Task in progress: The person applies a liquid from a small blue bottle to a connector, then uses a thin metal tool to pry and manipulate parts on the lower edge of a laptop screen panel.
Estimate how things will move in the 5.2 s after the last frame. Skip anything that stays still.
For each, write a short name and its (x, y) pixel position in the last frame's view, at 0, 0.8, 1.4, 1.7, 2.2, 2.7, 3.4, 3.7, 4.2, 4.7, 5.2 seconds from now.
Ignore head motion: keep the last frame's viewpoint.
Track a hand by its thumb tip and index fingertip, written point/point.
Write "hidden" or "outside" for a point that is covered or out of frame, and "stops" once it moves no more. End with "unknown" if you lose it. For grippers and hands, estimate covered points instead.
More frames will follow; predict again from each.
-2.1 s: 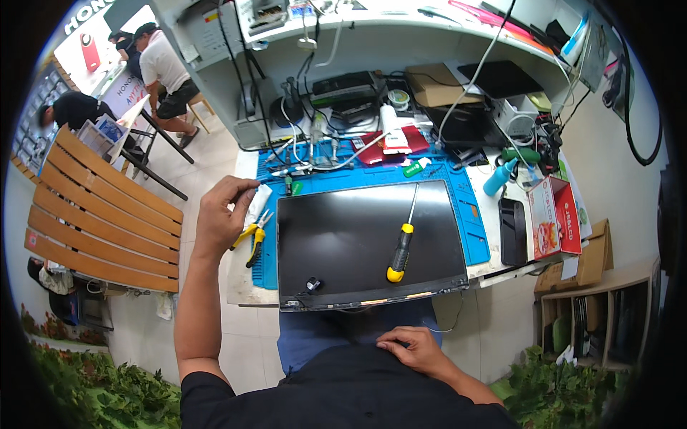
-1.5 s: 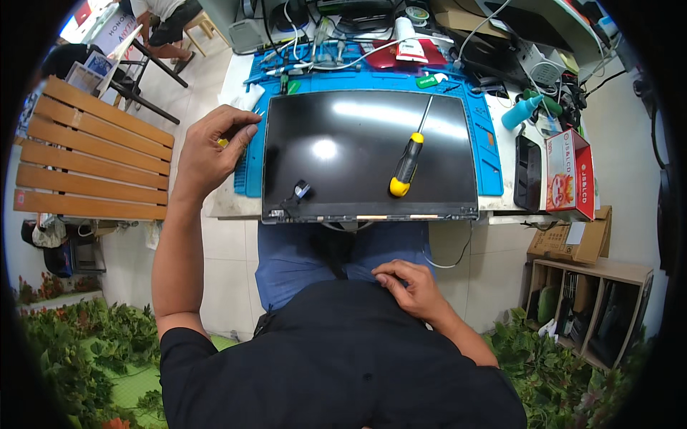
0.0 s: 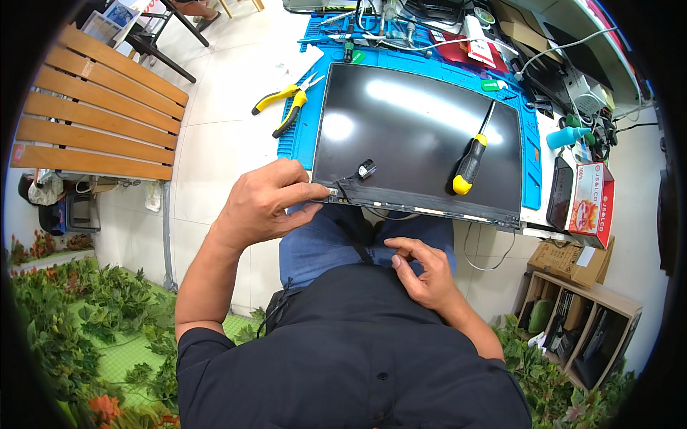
left hand: (312, 206)/(323, 193) (292, 186)/(295, 175) (310, 196)/(306, 195) (300, 191)/(303, 184) (299, 194)/(308, 186) (300, 194)/(308, 185) (282, 167)/(288, 157) (271, 112)/(275, 105) (302, 75)/(306, 70) (380, 32)/(394, 33) (413, 5)/outside
right hand: (396, 260)/(387, 242) (405, 253)/(391, 240) (405, 261)/(391, 249) (411, 266)/(398, 254) (409, 267)/(396, 254) (409, 267)/(396, 254) (400, 258)/(401, 253) (406, 243)/(403, 235) (412, 239)/(407, 227) (411, 239)/(408, 231) (412, 236)/(407, 225)

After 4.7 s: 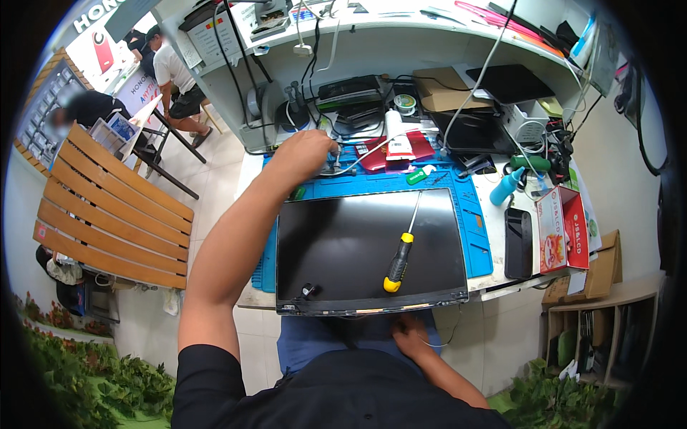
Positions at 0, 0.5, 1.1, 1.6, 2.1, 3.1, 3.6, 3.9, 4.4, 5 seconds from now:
metal tweezers: hidden (322, 134) (237, 278) (242, 291) (260, 319) (268, 314) (271, 322) (268, 320) (263, 318) (265, 310)
left hand: (320, 157)/(333, 154) (330, 132)/(335, 124) (243, 280)/(238, 269) (250, 294)/(246, 286) (266, 324)/(264, 310) (277, 311)/(271, 307) (277, 316)/(274, 313) (277, 312)/(267, 312) (276, 311)/(267, 310) (276, 309)/(267, 304)
right hand: (395, 326)/(392, 320) (394, 324)/(389, 315) (374, 343)/(366, 336) (321, 354)/(313, 340) (304, 351)/(296, 345) (309, 353)/(322, 351) (306, 354)/(319, 353) (303, 353)/(314, 351) (303, 352)/(313, 350) (303, 348)/(311, 346)

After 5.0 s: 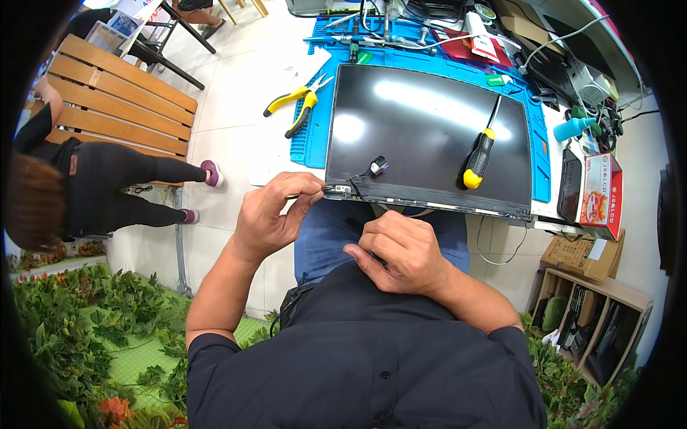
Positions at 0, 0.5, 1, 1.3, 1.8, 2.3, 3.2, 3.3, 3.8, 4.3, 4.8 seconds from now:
metal tweezers: (305, 195) (304, 195) (305, 182) (311, 170) (307, 162) (303, 163) (310, 150) (310, 152) (301, 186) (299, 200) (297, 212)
left hand: (316, 194)/(312, 185) (314, 193)/(303, 187) (316, 187)/(307, 173) (319, 181)/(315, 165) (318, 174)/(313, 158) (314, 174)/(308, 157) (320, 169)/(316, 152) (320, 170)/(317, 152) (315, 188)/(312, 179) (312, 198)/(314, 191) (315, 200)/(309, 200)
right hand: (351, 248)/(365, 245) (348, 204)/(350, 193) (352, 206)/(361, 207) (352, 206)/(359, 204) (349, 206)/(356, 200) (349, 207)/(355, 198) (349, 205)/(357, 202) (348, 205)/(356, 202) (348, 207)/(355, 200) (347, 204)/(346, 190) (346, 203)/(339, 188)

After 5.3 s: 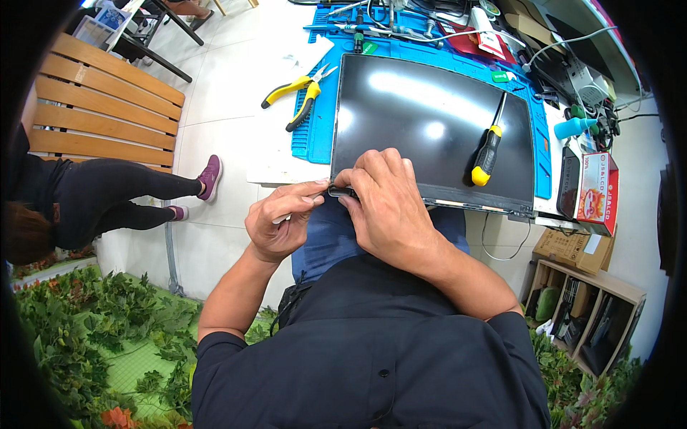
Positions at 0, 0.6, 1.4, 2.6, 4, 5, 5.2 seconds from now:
metal tweezers: (296, 209) (302, 200) (307, 215) (304, 226) (299, 207) (300, 199) (299, 198)
left hand: (317, 198)/(306, 199) (315, 196)/(317, 190) (317, 199)/(322, 195) (323, 202)/(317, 207) (317, 196)/(305, 198) (317, 194)/(316, 188) (317, 194)/(317, 186)

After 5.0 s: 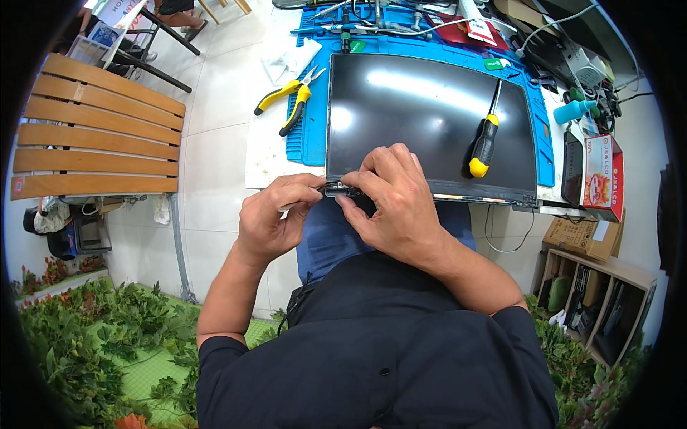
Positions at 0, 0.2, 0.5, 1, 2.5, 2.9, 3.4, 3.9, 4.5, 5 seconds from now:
metal tweezers: (297, 202) (297, 200) (301, 208) (301, 220) (298, 221) (295, 220) (294, 215) (294, 212) (291, 211) (283, 199)
left hand: (315, 195)/(312, 190) (315, 196)/(313, 188) (317, 199)/(317, 192) (320, 197)/(310, 200) (318, 201)/(304, 206) (319, 201)/(303, 203) (314, 201)/(300, 203) (315, 200)/(301, 200) (314, 199)/(297, 198) (303, 195)/(288, 189)

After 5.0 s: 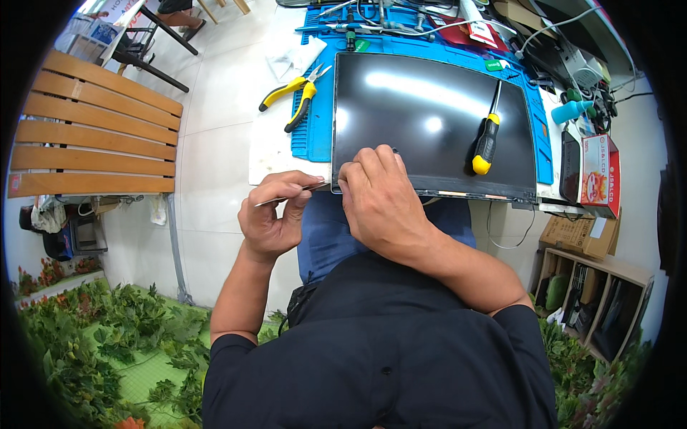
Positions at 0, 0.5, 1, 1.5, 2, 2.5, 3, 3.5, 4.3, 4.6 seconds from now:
metal tweezers: (290, 194) (299, 182) (306, 129) (305, 124) (305, 124) (305, 124) (305, 124) (300, 126) (292, 178) (295, 186)
left hand: (308, 191)/(293, 185) (313, 183)/(303, 164) (312, 143)/(304, 112) (329, 179)/(330, 168) (334, 183)/(336, 172) (332, 185)/(335, 175) (308, 162)/(305, 143) (298, 151)/(293, 128) (298, 188)/(302, 170) (306, 191)/(304, 172)
right hand: (348, 191)/(351, 183) (347, 185)/(352, 180) (350, 181)/(353, 174) (352, 182)/(353, 174) (350, 183)/(351, 175) (348, 189)/(348, 179) (360, 209)/(365, 202) (355, 250)/(360, 240) (370, 207)/(363, 221) (369, 207)/(362, 221)

